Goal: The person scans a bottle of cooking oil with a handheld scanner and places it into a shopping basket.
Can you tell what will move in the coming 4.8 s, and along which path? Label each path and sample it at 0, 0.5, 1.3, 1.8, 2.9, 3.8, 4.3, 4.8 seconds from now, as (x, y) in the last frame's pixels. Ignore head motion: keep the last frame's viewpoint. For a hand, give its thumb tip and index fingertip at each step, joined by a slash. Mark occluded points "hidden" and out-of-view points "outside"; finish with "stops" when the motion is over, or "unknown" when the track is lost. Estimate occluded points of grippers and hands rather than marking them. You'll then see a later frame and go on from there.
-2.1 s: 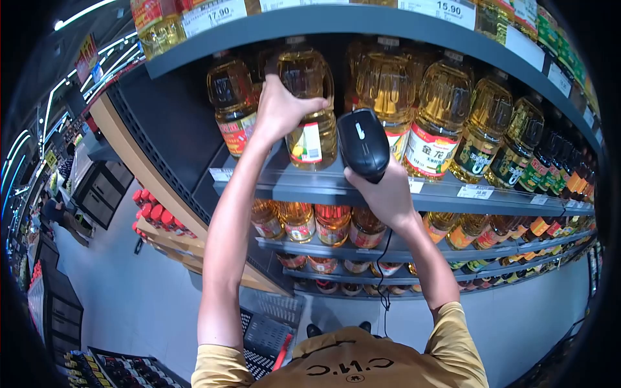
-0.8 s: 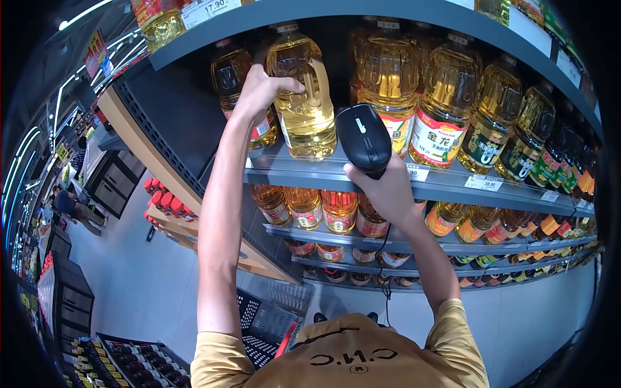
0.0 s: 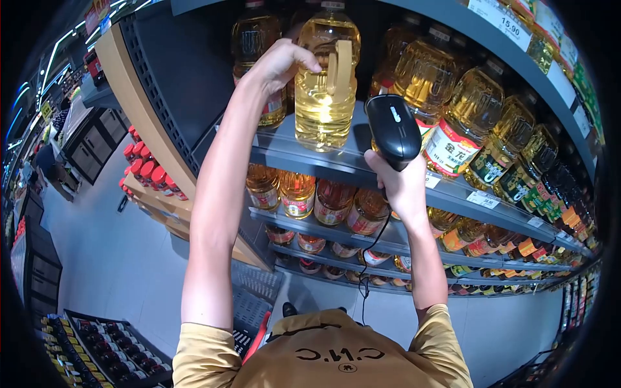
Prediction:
large bottle of yellow cooking oil: (326, 81) (327, 79) (327, 80) (322, 81) (328, 80) (327, 77) (334, 80) (349, 91)
black handheld barcode scanner: (393, 130) (386, 131) (387, 135) (385, 127) (381, 63) (374, 50) (387, 51) (405, 59)
left hand: (315, 68)/(328, 55) (303, 65)/(329, 46) (315, 67)/(325, 52) (303, 59)/(305, 49) (316, 38)/(325, 47) (320, 15)/(329, 22) (323, 14)/(333, 19) (337, 13)/(344, 22)
right hand: (370, 157)/(376, 149) (366, 157)/(370, 154) (367, 161)/(375, 157) (364, 152)/(372, 151) (351, 82)/(360, 77) (348, 65)/(360, 58) (362, 77)/(366, 65) (380, 87)/(380, 82)

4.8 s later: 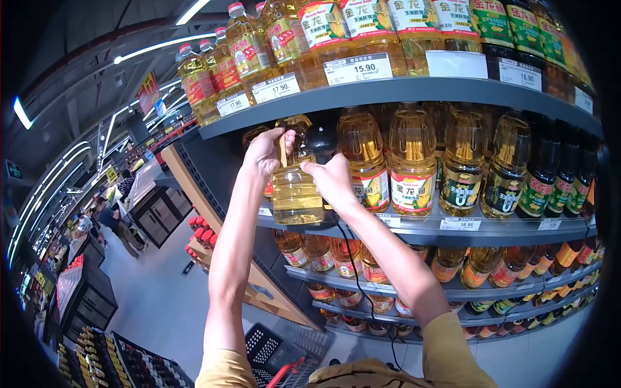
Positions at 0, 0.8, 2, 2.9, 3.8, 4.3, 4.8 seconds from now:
large bottle of yellow cooking oil: (295, 174) (295, 272) (323, 325) (280, 327) (262, 337) (261, 341) (260, 344)
black handheld barcode scanner: (322, 140) (329, 264) (353, 345) (319, 354) (323, 342) (316, 343) (320, 346)
left hand: (280, 125)/(286, 129) (280, 242)/(291, 246) (309, 317)/(319, 321) (262, 322)/(273, 327) (233, 343)/(247, 341) (232, 347)/(246, 347) (231, 350)/(245, 349)
right hand: (306, 167)/(311, 162) (307, 289)/(315, 273) (347, 364)/(348, 354) (318, 370)/(316, 361) (333, 353)/(325, 347) (329, 353)/(323, 350) (331, 357)/(324, 352)

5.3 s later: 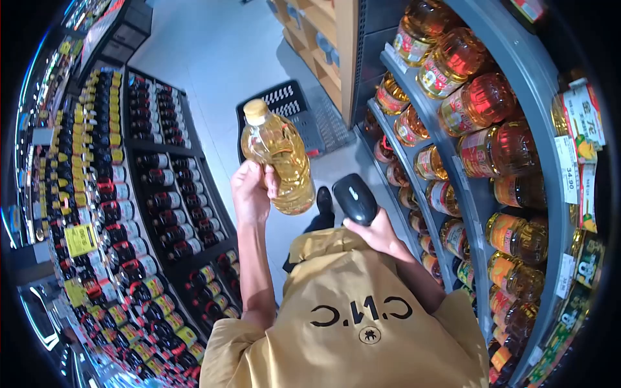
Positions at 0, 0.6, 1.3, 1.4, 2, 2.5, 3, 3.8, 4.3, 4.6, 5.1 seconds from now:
large bottle of yellow cooking oil: (278, 160) (206, 205) (177, 167) (181, 157) (197, 117) (214, 107) (249, 105) (282, 128) (295, 130) (291, 130) (289, 131)
black handheld barcode scanner: (354, 199) (289, 206) (233, 178) (232, 172) (232, 161) (242, 138) (251, 135) (286, 144) (295, 142) (295, 138) (281, 128)
left hand: (251, 162)/(266, 169) (189, 206)/(199, 206) (168, 166)/(176, 167) (170, 156)/(178, 157) (183, 116)/(190, 119) (206, 106)/(211, 112) (241, 110)/(246, 113) (273, 132)/(276, 132) (286, 131)/(287, 133) (282, 130)/(283, 131) (264, 114)/(269, 109)
right hand: (347, 222)/(351, 208) (282, 227)/(288, 217) (224, 195)/(233, 186) (223, 187)/(230, 177) (223, 173)/(234, 165) (228, 145)/(234, 147) (258, 123)/(256, 127) (294, 136)/(292, 136) (301, 135)/(298, 135) (296, 133)/(295, 136) (280, 124)/(279, 127)

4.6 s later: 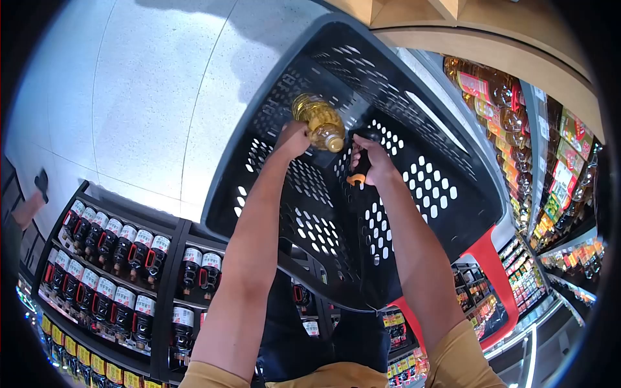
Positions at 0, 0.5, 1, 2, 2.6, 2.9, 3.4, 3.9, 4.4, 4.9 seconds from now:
black handheld barcode scanner: (364, 150) (383, 202) outside (460, 383) (495, 334) (497, 328) (520, 319) (535, 298) (538, 276) (543, 285)
black shopping basket with red handle: (349, 165) (349, 165) (349, 165) (349, 165) (349, 165) (349, 165) (343, 160) (361, 172) (350, 161) (349, 170)
left hand: (306, 137)/(308, 136) (301, 195)/(300, 171) (297, 304)/(292, 293) (360, 378)/(363, 374) outside outside (501, 327)/(494, 317) (511, 340)/(489, 331) (508, 329)/(476, 325) (509, 332)/(486, 328)
right hand: (354, 135)/(359, 146) (369, 190)/(375, 204) outside outside/(446, 383) (482, 344)/(482, 338) (485, 342)/(486, 330) (508, 337)/(514, 316) (525, 313)/(529, 297) (527, 292)/(531, 278) (531, 302)/(539, 281)

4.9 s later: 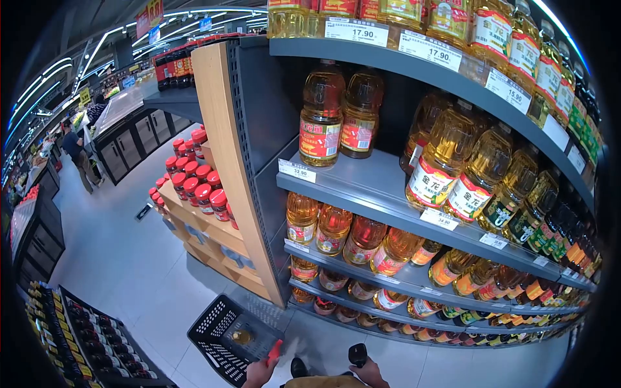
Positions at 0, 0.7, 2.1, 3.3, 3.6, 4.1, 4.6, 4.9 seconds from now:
black handheld barcode scanner: (358, 355) (356, 351) (384, 356) (366, 356) (364, 357) (364, 358) (370, 357) (376, 357)
right hand: (349, 368)/(356, 357) (349, 363)/(358, 354) (378, 368)/(384, 359) (361, 370)/(368, 361) (360, 370)/(367, 362) (360, 370)/(367, 362) (367, 371)/(373, 362) (372, 371)/(379, 362)

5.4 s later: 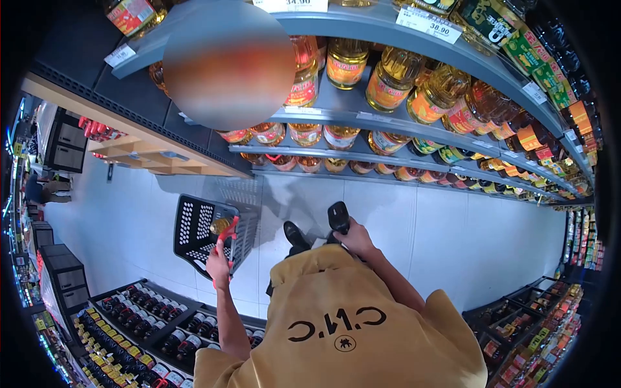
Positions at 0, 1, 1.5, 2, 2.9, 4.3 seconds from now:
black handheld barcode scanner: (339, 216) (351, 218) (358, 219) (360, 220) (351, 223) (339, 227)
black shopping basket with red handle: (213, 233) (229, 234) (237, 235) (235, 236) (223, 241) (201, 233)
left hand: (220, 241)/(221, 249) (224, 241)/(222, 252) (229, 241)/(230, 253) (232, 242)/(235, 256) (231, 242)/(236, 258) (231, 238)/(231, 250)
right hand: (336, 234)/(345, 223) (351, 234)/(356, 224) (356, 237)/(362, 227) (359, 237)/(364, 227) (349, 239)/(356, 229) (334, 243)/(346, 232)

